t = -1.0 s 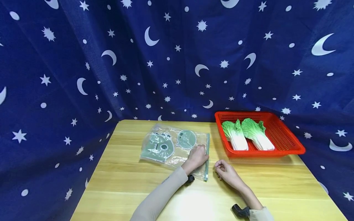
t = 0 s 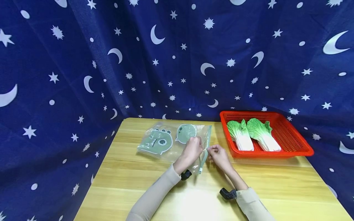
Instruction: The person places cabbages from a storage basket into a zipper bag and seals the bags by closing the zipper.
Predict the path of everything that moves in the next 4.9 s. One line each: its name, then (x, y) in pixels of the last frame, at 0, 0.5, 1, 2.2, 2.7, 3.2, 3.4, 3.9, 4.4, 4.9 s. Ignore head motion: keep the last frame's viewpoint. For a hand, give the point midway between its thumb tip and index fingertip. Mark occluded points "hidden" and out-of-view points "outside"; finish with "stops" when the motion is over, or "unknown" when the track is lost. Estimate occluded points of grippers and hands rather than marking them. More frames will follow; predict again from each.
clear zipper bag with green cartoon print: (174, 146) (169, 138) (168, 140) (168, 143) (169, 142) (168, 142) (168, 142) (167, 142) (167, 141) (171, 142)
napa cabbage with white stalk: (241, 136) (241, 136) (241, 136) (241, 136) (240, 135) (240, 135) (240, 135) (250, 127) (247, 126) (221, 123)
left hand: (204, 148) (187, 131) (188, 134) (194, 140) (194, 140) (193, 139) (193, 139) (193, 139) (193, 137) (197, 134)
right hand: (213, 151) (210, 150) (209, 153) (252, 134) (248, 137) unknown

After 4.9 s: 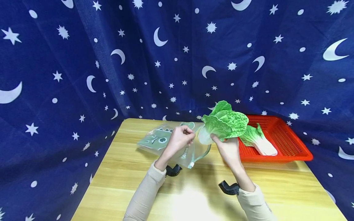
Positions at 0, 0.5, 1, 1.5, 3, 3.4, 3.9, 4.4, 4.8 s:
clear zipper bag with green cartoon print: (171, 143) (171, 142) (170, 144) (167, 145) (199, 125) (195, 133) (166, 141) (172, 150) (171, 151)
napa cabbage with white stalk: (221, 125) (206, 134) (203, 142) (199, 150) (197, 126) (190, 152) (145, 152) (149, 151) (149, 151)
left hand: (197, 136) (195, 130) (193, 128) (194, 128) (182, 107) (178, 105) (185, 120) (203, 145) (204, 150)
right hand: (222, 130) (206, 139) (209, 154) (208, 161) unknown

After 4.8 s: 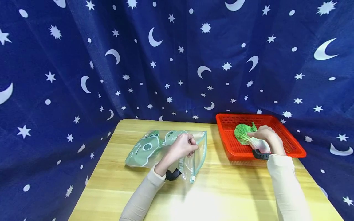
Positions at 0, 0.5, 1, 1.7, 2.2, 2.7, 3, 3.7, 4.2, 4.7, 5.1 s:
clear zipper bag with green cartoon print: (168, 151) (168, 151) (168, 151) (167, 150) (167, 148) (163, 147) (163, 147) (165, 147) (178, 136) (191, 139) (192, 140)
napa cabbage with white stalk: (145, 151) (145, 151) (145, 151) (145, 151) (145, 151) (145, 151) (145, 151) (145, 151) (163, 150) (180, 159) (180, 159)
napa cabbage with white stalk: (253, 138) (252, 137) (253, 133) (256, 127) (234, 131) (200, 132) (195, 138) (196, 144) (192, 128) (190, 147) (191, 146)
left hand: (200, 149) (200, 149) (199, 147) (197, 143) (195, 139) (187, 129) (185, 128) (184, 127) (177, 113) (181, 110) (182, 130)

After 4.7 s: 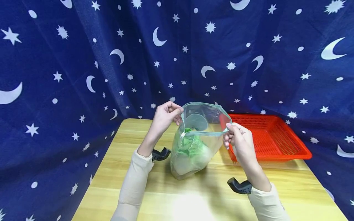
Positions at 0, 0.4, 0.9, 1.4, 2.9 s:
clear zipper bag with green cartoon print: (195, 139) (196, 140) (195, 137) (190, 141) (178, 136)
napa cabbage with white stalk: (184, 158) (184, 159) (183, 157) (175, 154) (163, 153)
napa cabbage with white stalk: (195, 147) (195, 146) (194, 144) (187, 147) (179, 147)
left hand: (185, 110) (186, 130) (178, 118) (194, 121) (157, 103)
right hand: (233, 129) (233, 127) (226, 130) (218, 136) (225, 132)

